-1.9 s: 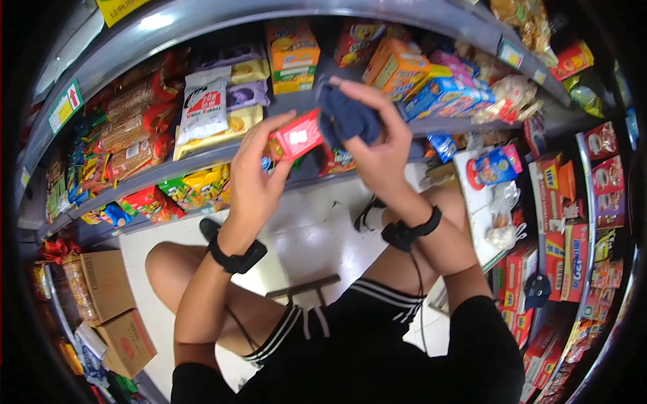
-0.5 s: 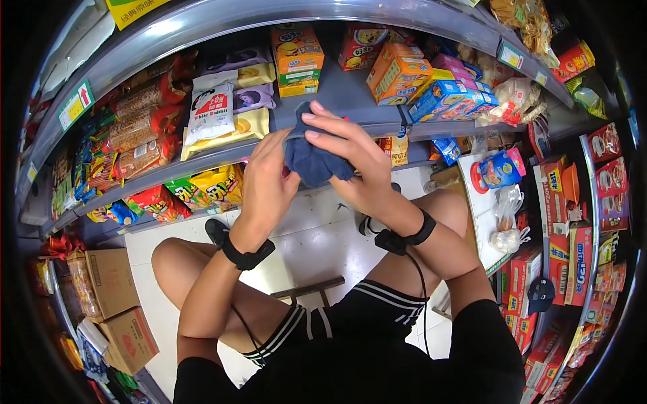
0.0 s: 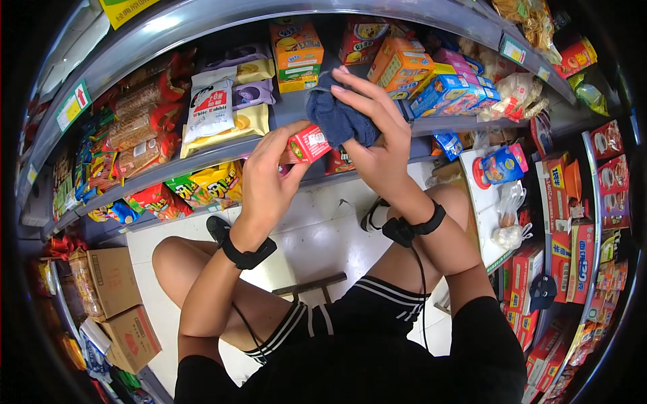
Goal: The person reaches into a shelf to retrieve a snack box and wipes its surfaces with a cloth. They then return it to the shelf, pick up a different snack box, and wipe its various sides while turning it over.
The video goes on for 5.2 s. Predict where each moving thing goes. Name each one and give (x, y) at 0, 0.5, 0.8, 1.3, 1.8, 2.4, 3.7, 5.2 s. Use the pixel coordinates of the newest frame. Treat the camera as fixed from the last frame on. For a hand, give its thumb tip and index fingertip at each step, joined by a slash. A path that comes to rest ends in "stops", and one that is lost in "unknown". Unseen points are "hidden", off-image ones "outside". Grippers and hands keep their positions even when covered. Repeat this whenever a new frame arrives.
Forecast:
red cartoon snack box: (311, 142) (298, 142) (296, 143) (300, 143) (302, 155) (306, 156) (307, 150) (321, 135)
dark blue cloth: (341, 115) (322, 114) (331, 112) (334, 115) (325, 125) (327, 126) (326, 119) (353, 90)
left hand: (306, 162)/(304, 126) (302, 156)/(292, 127) (300, 154)/(289, 125) (302, 154)/(293, 124) (304, 158)/(299, 130) (305, 161)/(295, 133) (298, 158)/(295, 127) unknown
right hand: (340, 125)/(337, 89) (335, 146)/(323, 95) (326, 138)/(348, 72) (323, 139)/(337, 85) (318, 151)/(327, 104) (320, 150)/(327, 105) (324, 146)/(327, 102) (354, 99)/(350, 80)

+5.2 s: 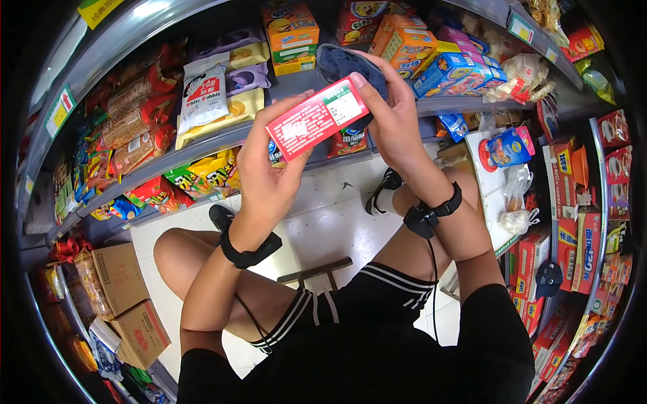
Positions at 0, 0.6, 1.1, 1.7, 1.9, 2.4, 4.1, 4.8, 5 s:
red cartoon snack box: (317, 117) (293, 99) (291, 118) (283, 122) (275, 114) (266, 106) (276, 101) stops
dark blue cloth: (351, 68) (349, 77) (330, 108) (327, 106) (320, 108) (349, 87) stops
right hand: (352, 77)/(347, 57) (343, 79)/(342, 66) (313, 121)/(318, 88) (317, 125)/(318, 85) (310, 126)/(314, 90) (340, 82)/(343, 69) (342, 85)/(341, 73) stops

